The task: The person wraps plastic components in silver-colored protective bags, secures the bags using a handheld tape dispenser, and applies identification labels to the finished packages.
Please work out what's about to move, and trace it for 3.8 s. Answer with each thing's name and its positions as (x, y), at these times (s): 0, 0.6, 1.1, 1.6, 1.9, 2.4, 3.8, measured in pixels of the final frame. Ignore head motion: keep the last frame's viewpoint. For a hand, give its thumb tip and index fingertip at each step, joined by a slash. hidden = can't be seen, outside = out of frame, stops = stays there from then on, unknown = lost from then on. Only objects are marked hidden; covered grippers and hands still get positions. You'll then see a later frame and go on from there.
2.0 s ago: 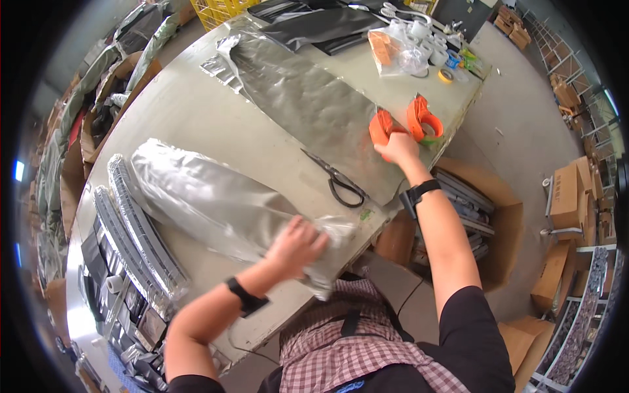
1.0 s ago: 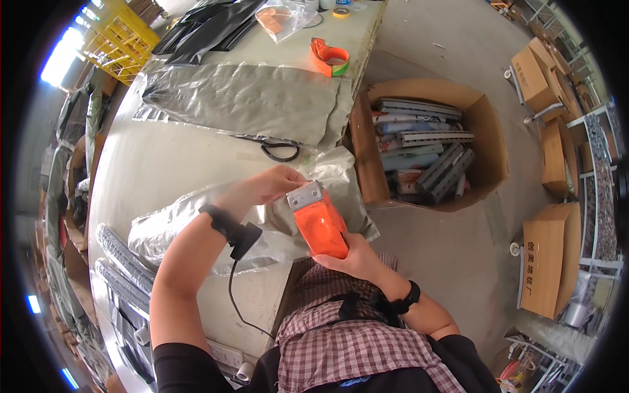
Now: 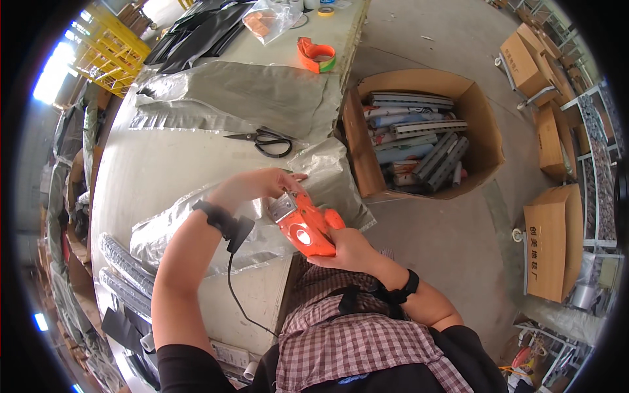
silver bagged package: (258, 222) (258, 222) (258, 222) (258, 222) (258, 222) (258, 222) (243, 224)
large orange tape dispenser: (305, 226) (324, 221) (317, 245) (326, 240) (327, 241) (336, 234) (335, 253)
left hand: (277, 200)/(306, 199) (300, 184)/(309, 180) (301, 156)/(308, 152) (298, 216)/(312, 213) (303, 215)/(308, 217) (312, 193)/(312, 193) (318, 245)/(323, 195)
right hand: (312, 258)/(319, 237) (324, 251)/(320, 241) (323, 278)/(326, 260) (330, 265)/(327, 244) (332, 265)/(331, 246) (335, 275)/(325, 255) (363, 212)/(337, 224)

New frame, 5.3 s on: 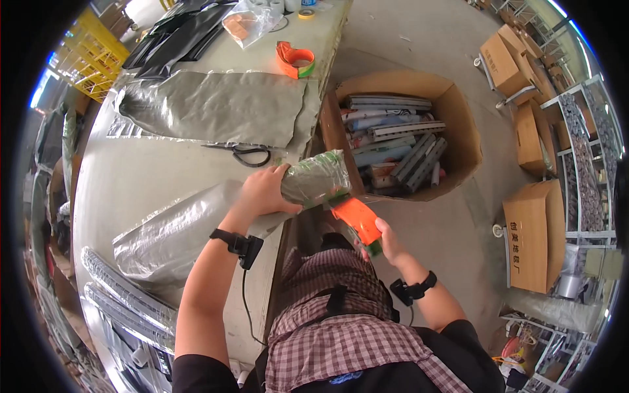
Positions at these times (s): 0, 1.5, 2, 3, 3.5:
silver bagged package: (221, 214) (183, 236) (236, 263) (207, 245) (200, 237)
large orange tape dispenser: (358, 220) (268, 111) stops
left hand: (296, 206)/(285, 162) (283, 302)/(281, 305) (297, 309)/(304, 314) (256, 282)/(248, 267) (283, 260)/(301, 237)
right hand: (371, 220)/(354, 233) (147, 110)/(137, 109) (323, 230)/(323, 229) (276, 240)/(290, 234) (281, 70)/(296, 64)

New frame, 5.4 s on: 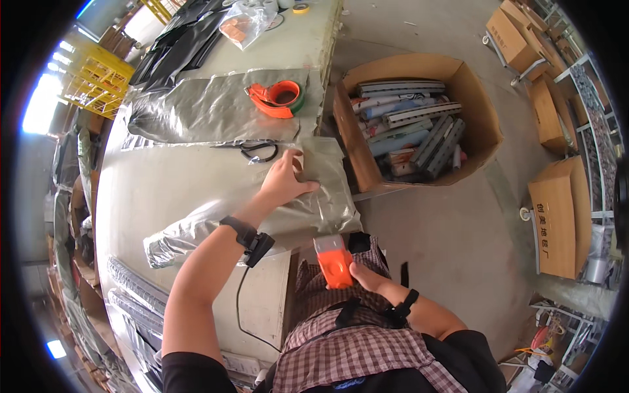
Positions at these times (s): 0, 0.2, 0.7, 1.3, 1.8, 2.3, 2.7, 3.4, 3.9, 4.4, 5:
silver bagged package: (270, 216) (238, 225) (235, 217) (238, 223) (234, 222) (240, 211) (208, 237) (176, 304) stops
small orange tape dispenser: (334, 263) (341, 248) (345, 254) (358, 251) (371, 261) (393, 217) (321, 62) (288, 57) stops
white shipping label: hidden hidden hidden hidden hidden hidden hidden (240, 356) (234, 355) (212, 289) (214, 298)
left hand: (313, 185)/(301, 151) (321, 203)/(308, 171) (310, 170)/(288, 160) (313, 230)/(304, 178) (304, 211)/(287, 163) (336, 199)/(340, 152) (344, 237)/(347, 226) (253, 351)/(251, 357) (243, 345)/(244, 351) (247, 315)/(247, 309) (240, 316)/(244, 311)
right hand: (346, 259)/(328, 265) (355, 207)/(336, 217) (387, 237)/(335, 234) (380, 216)/(345, 225) (413, 267)/(365, 264) (389, 203)/(387, 216) (327, 76)/(331, 75) (225, 223)/(222, 225) (232, 287)/(231, 288) (206, 295)/(205, 289) (208, 304)/(207, 295)

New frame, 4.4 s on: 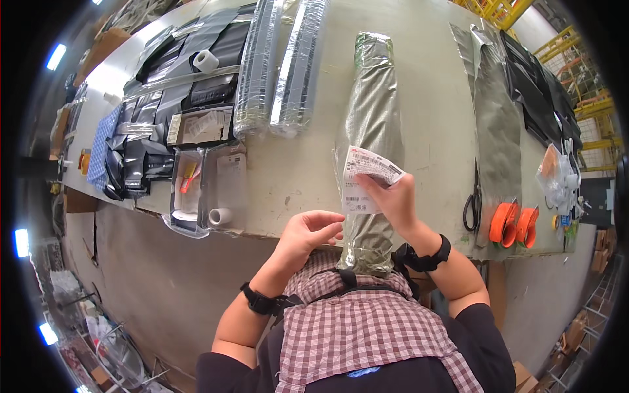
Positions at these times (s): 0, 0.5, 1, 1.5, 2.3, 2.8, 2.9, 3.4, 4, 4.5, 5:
silver bagged package: (374, 138) (374, 138) (374, 138) (374, 138) (383, 126) outside outside hidden hidden hidden hidden
white shipping label: (368, 180) (357, 184) (348, 185) (381, 143) (372, 155) (364, 11) hidden hidden hidden hidden hidden
plastic-wrapped gray trim strips: (299, 64) (299, 64) (299, 64) (299, 64) (299, 64) (299, 64) (299, 64) (313, 49) (423, 161) (430, 170) (430, 170)
silver protective bag: (496, 128) (496, 128) (496, 128) (496, 128) (496, 128) (496, 128) (496, 128) (496, 128) (496, 128) (485, 135) (386, 33)
left hand: (337, 221)/(338, 215) (339, 216)/(341, 217) (347, 218)/(347, 215) (219, 294)/(215, 293) (351, 279)/(367, 226) (335, 171)/(329, 142) (328, 161)/(324, 134) (305, 99)/(295, 87) (426, 185)/(415, 142) (466, 194)/(473, 203) (306, 52)/(318, 49)
right hand: (360, 172)/(361, 165) (352, 178)/(359, 172) (357, 203)/(359, 203) (407, 163)/(389, 152) (371, 284)/(376, 238) (381, 71)/(380, 46) (361, 31)/(370, 15) (308, 103)/(337, 96) (440, 240)/(451, 228) (493, 225)/(497, 232) (483, 214)/(500, 207)

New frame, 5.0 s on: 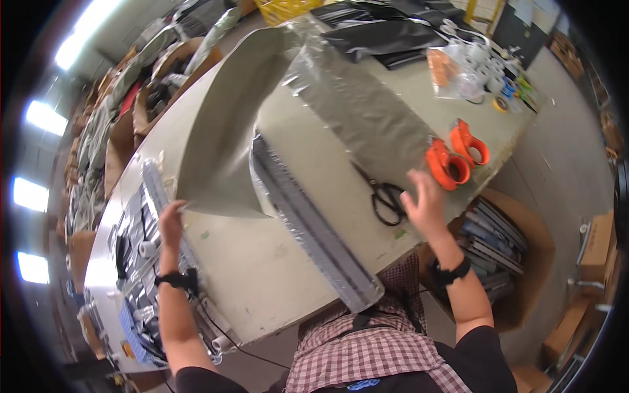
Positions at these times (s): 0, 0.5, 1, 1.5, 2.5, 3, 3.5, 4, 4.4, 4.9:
plastic-wrapped gray trim strips: (310, 224) (324, 213) (346, 226) (355, 253) (383, 299) (319, 266) (312, 260) (312, 260) hidden hidden
silver protective bag: (226, 128) (249, 198) (248, 181) (248, 184) (275, 183) (245, 149) (242, 157) (262, 197) (265, 202) (274, 208)
left hand: (183, 209)/(187, 201) (251, 296)/(264, 286) (300, 267)/(286, 235) (263, 273)/(265, 257) (288, 263)/(295, 253) (263, 232)/(264, 229) (260, 232)/(263, 235) (286, 291)/(288, 288) (295, 301)/(295, 293) (282, 321)/(280, 318)
right hand: (402, 197)/(414, 174) (353, 258)/(365, 206) (402, 296)/(400, 279) (394, 290)/(385, 277) (425, 332)/(418, 318) (316, 257)/(321, 259) (275, 212)/(281, 187) (343, 240)/(343, 239) (353, 254)/(346, 249) (347, 291)/(349, 289)

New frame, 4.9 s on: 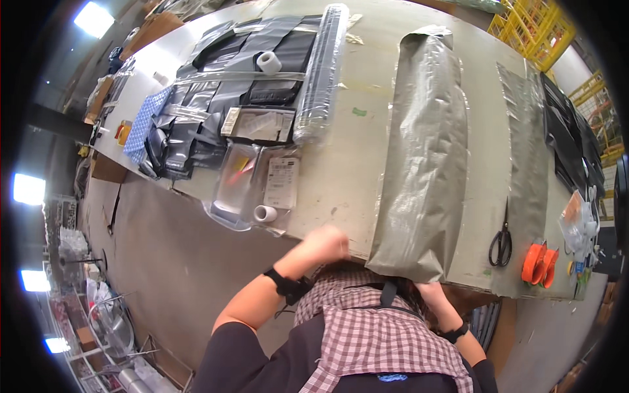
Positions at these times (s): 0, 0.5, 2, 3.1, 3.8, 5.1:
red card: hidden (246, 170) (387, 263) (395, 279) (395, 296) hidden
left hand: (340, 248)/(339, 243) (244, 172)/(237, 163) (242, 192)/(230, 187) (236, 206)/(238, 198) (233, 195)/(229, 193) (389, 261)/(416, 253)
right hand: (411, 271)/(408, 271) (405, 261)/(409, 248) (381, 265)/(377, 261) (390, 282)/(387, 278) (390, 301)/(389, 294) (403, 224)/(406, 213)

